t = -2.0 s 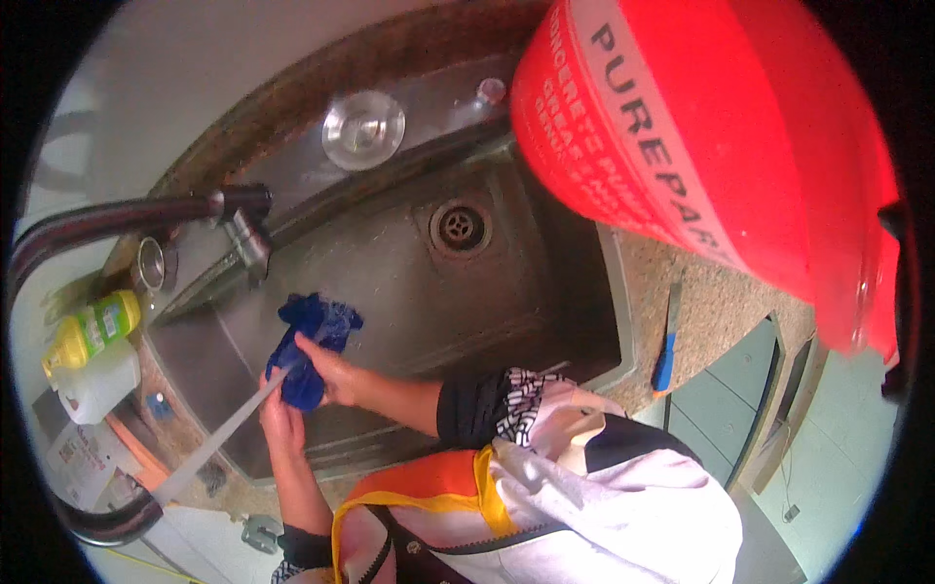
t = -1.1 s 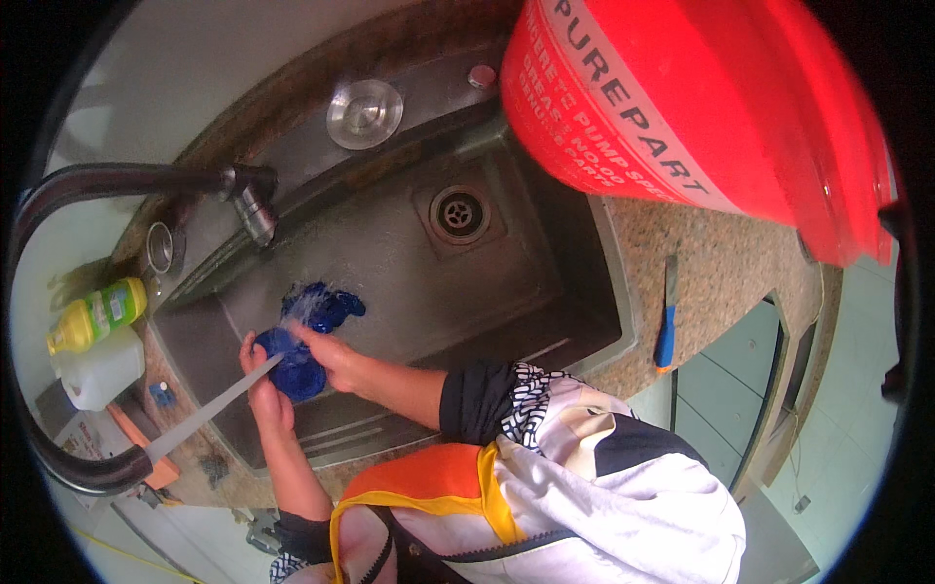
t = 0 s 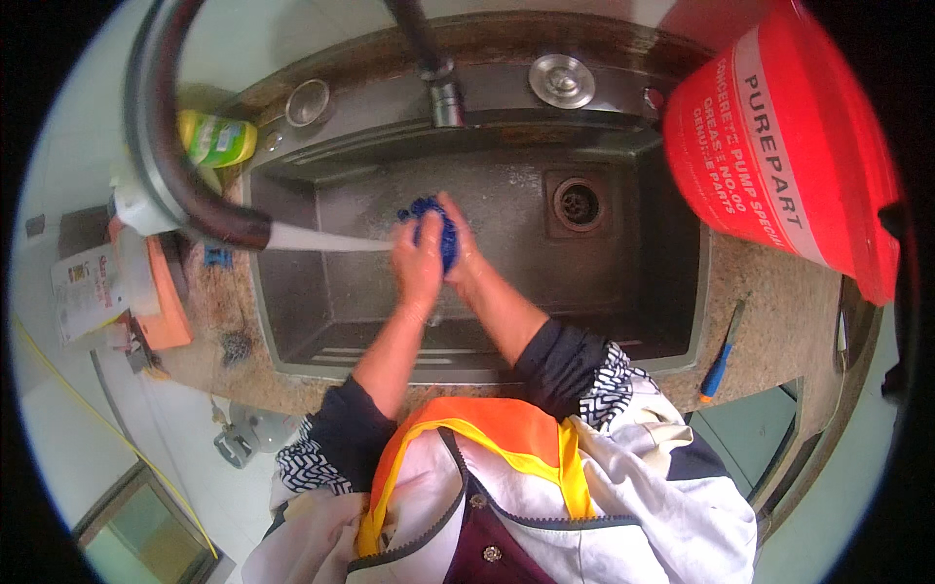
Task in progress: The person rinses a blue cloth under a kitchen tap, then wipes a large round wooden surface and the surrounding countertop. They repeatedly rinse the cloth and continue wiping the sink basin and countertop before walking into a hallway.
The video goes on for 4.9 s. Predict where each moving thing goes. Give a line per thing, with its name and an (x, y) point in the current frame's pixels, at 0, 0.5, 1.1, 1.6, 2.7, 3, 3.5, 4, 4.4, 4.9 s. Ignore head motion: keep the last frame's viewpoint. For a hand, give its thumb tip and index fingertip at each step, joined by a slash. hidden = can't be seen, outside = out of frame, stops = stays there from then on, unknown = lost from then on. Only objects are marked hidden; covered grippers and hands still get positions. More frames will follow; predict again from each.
blue cloth: (435, 234) (440, 231) (429, 240) (433, 250) (420, 230) (428, 212) (438, 247) (434, 227) (438, 243) (413, 242)
left hand: (422, 209)/(420, 219) (416, 216)/(421, 226) (436, 268)/(411, 217) (462, 258)/(459, 235) (427, 239)/(401, 213) (455, 263)/(436, 225) (498, 280)/(478, 276) (441, 209)/(428, 227) (445, 245)/(441, 228) (374, 213)/(400, 206)
right hand: (432, 207)/(410, 220) (434, 205)/(414, 220) (429, 219)/(426, 193) (442, 201)/(411, 216) (436, 213)/(449, 197) (430, 209)/(436, 192) (457, 199)/(418, 218) (423, 214)/(402, 223) (449, 201)/(416, 216) (427, 224)/(422, 218)

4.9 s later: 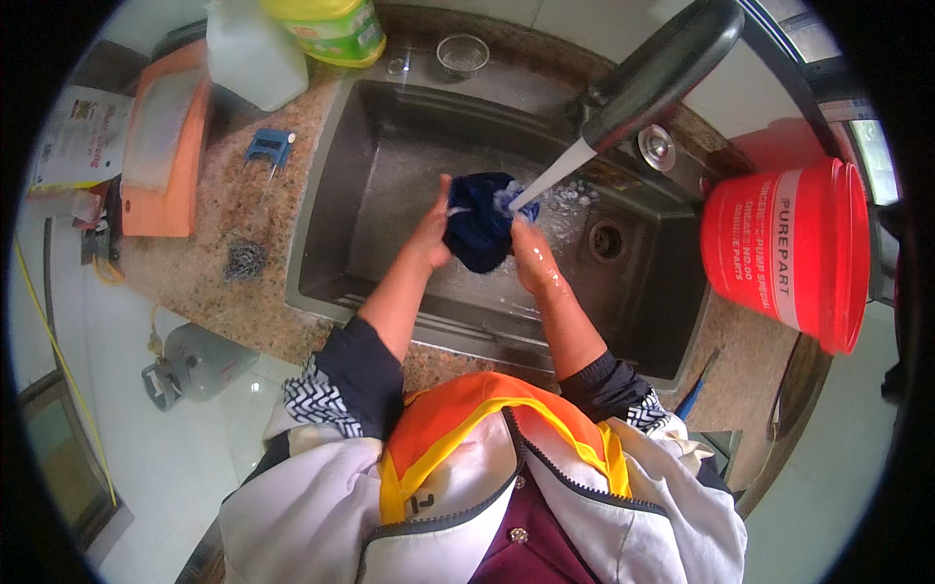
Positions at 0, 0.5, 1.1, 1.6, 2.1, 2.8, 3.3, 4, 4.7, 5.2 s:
blue cloth: (481, 222) (481, 220) (503, 249) (508, 252) (499, 234) (496, 213) (497, 222) (508, 230) (516, 240) (510, 220)
left hand: (456, 181)/(473, 186) (476, 182)/(467, 179) (544, 289)/(558, 265) (506, 189)/(514, 198) (534, 202)/(511, 211) (492, 183)/(493, 176) (511, 182)/(490, 151) (483, 166)/(514, 178) (478, 165)/(499, 165) (520, 180)/(509, 171)
right hand: (511, 210)/(497, 204) (506, 212)/(486, 214) (538, 221)/(509, 226) (522, 229)/(523, 224) (519, 207)/(492, 203) (529, 215)/(516, 222) (537, 215)/(483, 220) (547, 229)/(486, 234) (528, 228)/(495, 229) (490, 249)/(502, 232)

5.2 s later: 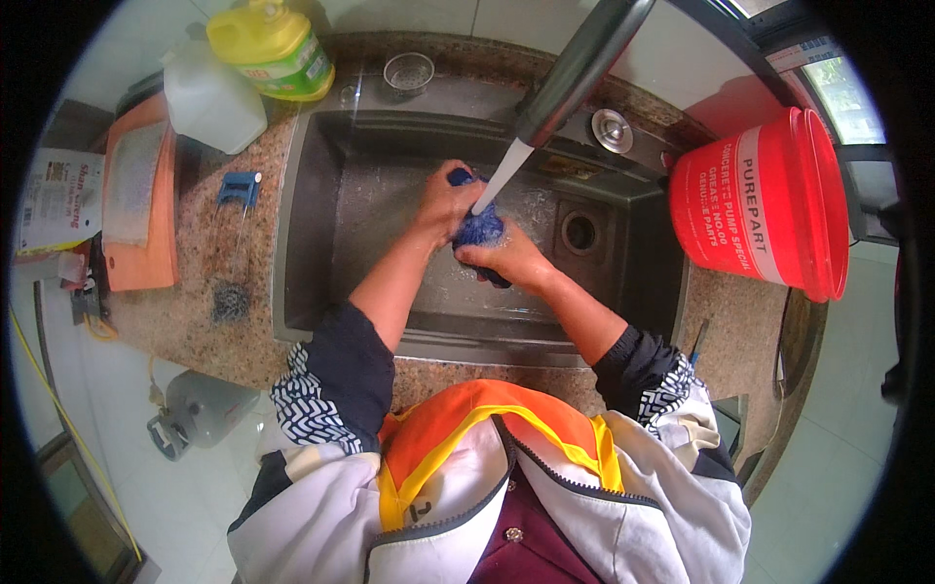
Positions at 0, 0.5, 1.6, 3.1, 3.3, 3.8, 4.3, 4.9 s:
blue cloth: (478, 226) (481, 245) (465, 258) (466, 276) (457, 279) (497, 251) (501, 249) (762, 571)
metal tap handle: hidden (576, 131) (555, 130) stops
left hand: (482, 186)/(471, 179) (433, 187)/(465, 195) (475, 218)/(466, 211) (497, 235)/(490, 232) (491, 242)/(486, 239) (491, 231)/(485, 221) (517, 207)/(517, 175) unknown
right hand: (461, 257)/(472, 239) (572, 123)/(574, 124) (443, 280)/(465, 263) (437, 288)/(441, 290) (430, 276)/(432, 284) (495, 289)/(494, 258) (556, 293)/(554, 281) (699, 534)/(731, 475)

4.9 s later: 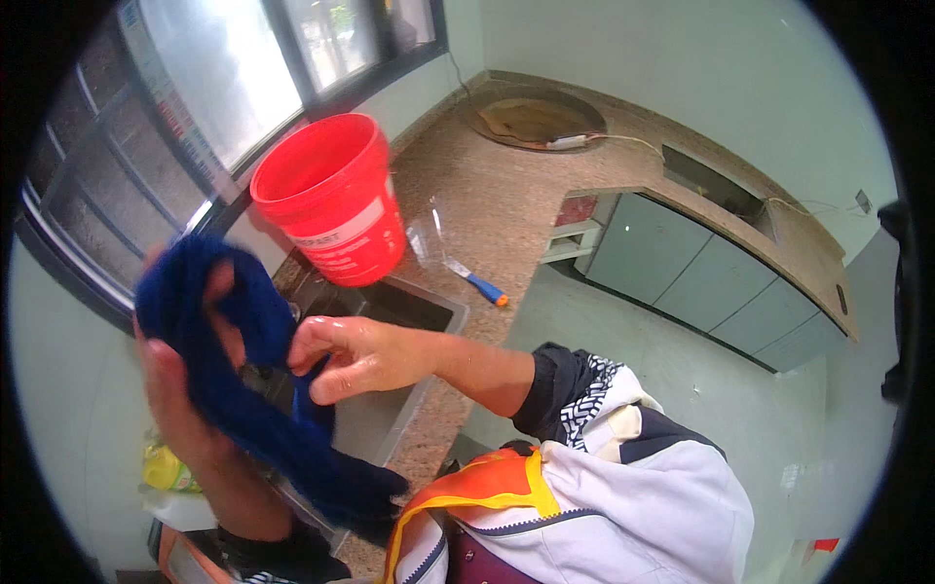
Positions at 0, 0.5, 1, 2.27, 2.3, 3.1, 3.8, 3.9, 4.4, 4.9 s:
blue cloth: (241, 372) (670, 269) (635, 335) (636, 315) (650, 318) (660, 190) (589, 138) (583, 141) (556, 151) (545, 150)
left hand: (159, 348)/(177, 254) (656, 259)/(624, 199) (606, 288)/(597, 284) (672, 323)/(668, 313) (679, 331)/(674, 321) (629, 173)/(624, 178) (558, 127)/(569, 142) (569, 137)/(571, 149) (545, 140)/(538, 148) (535, 140)/(528, 148)
right hand: (320, 397)/(301, 362) (726, 248)/(699, 233) (726, 327)/(728, 321) (661, 281)/(658, 281) (662, 282)/(661, 282) (653, 179)/(654, 169) (588, 129)/(578, 117) (584, 131)/(572, 124) (576, 151)/(579, 136) (578, 157)/(578, 147)

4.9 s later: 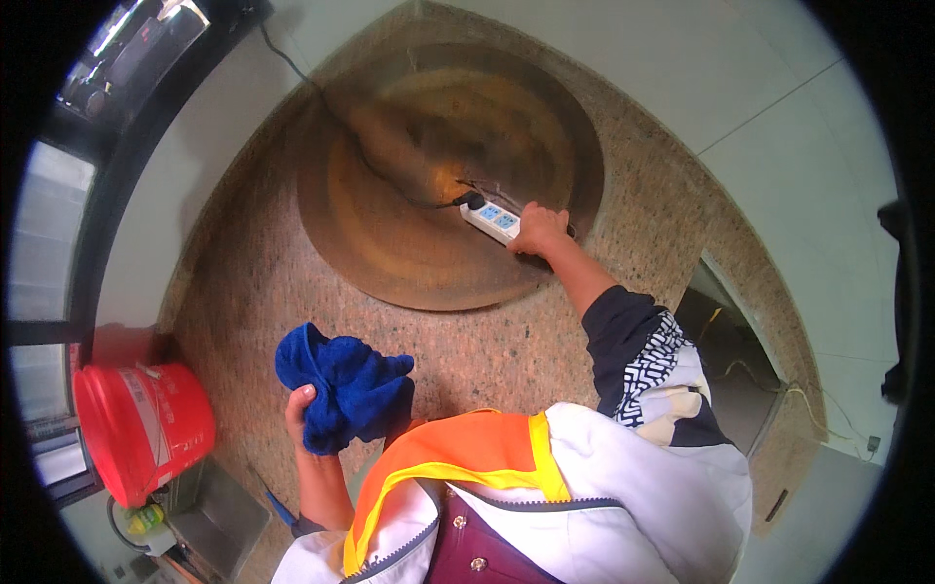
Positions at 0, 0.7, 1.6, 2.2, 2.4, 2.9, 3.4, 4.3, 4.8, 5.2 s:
blue cloth: (343, 385) (357, 366) (353, 363) (365, 363) (364, 364) (365, 364) (361, 364) (436, 232) (527, 94) (360, 109)
white power strip: (492, 219) (531, 195) (521, 197) (654, 146) (636, 151) stops
rusty metal tongs: (497, 194) (497, 194) (497, 194) (497, 194) (497, 194) (497, 194) (580, 186) (614, 177) stops
left hand: (309, 391)/(328, 349) (323, 365)/(345, 331) (319, 362)/(341, 328) (333, 362)/(351, 328) (331, 366)/(348, 331) (332, 366)/(350, 330) (329, 364)/(350, 329) (394, 205)/(435, 199) (310, 313)/(286, 296) (312, 317)/(287, 297)
right hand: (512, 251)/(532, 217) (552, 221)/(565, 192) (538, 223)/(554, 193) (668, 178)/(692, 166) (646, 185)/(669, 173) (563, 186)/(579, 172) (596, 211)/(604, 205) (435, 263)/(447, 193) (513, 100)/(538, 97) (366, 110)/(358, 95)

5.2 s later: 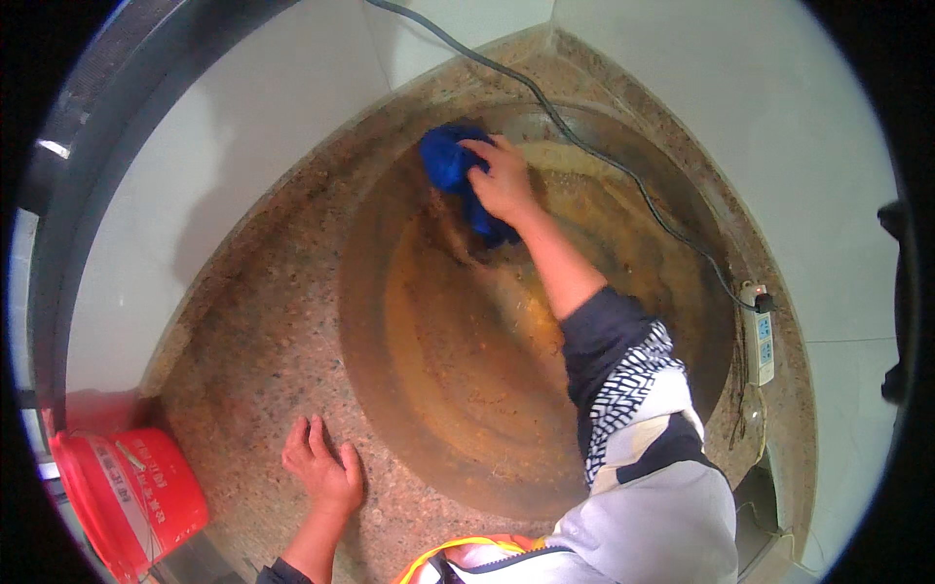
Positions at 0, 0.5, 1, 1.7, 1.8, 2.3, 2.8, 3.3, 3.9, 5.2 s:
blue cloth: (460, 168) (455, 90) (532, 72) (504, 85) (540, 77) (426, 103) (383, 129) (463, 87) (392, 300) (544, 334)
right hand: (468, 172)/(463, 145) (468, 99)/(478, 89) (535, 69)/(544, 67) (533, 49)/(556, 46) (541, 59)/(572, 47) (462, 89)/(456, 64) (429, 105)/(427, 78) (480, 99)/(478, 74) (408, 315)/(386, 285) (571, 365)/(561, 330)

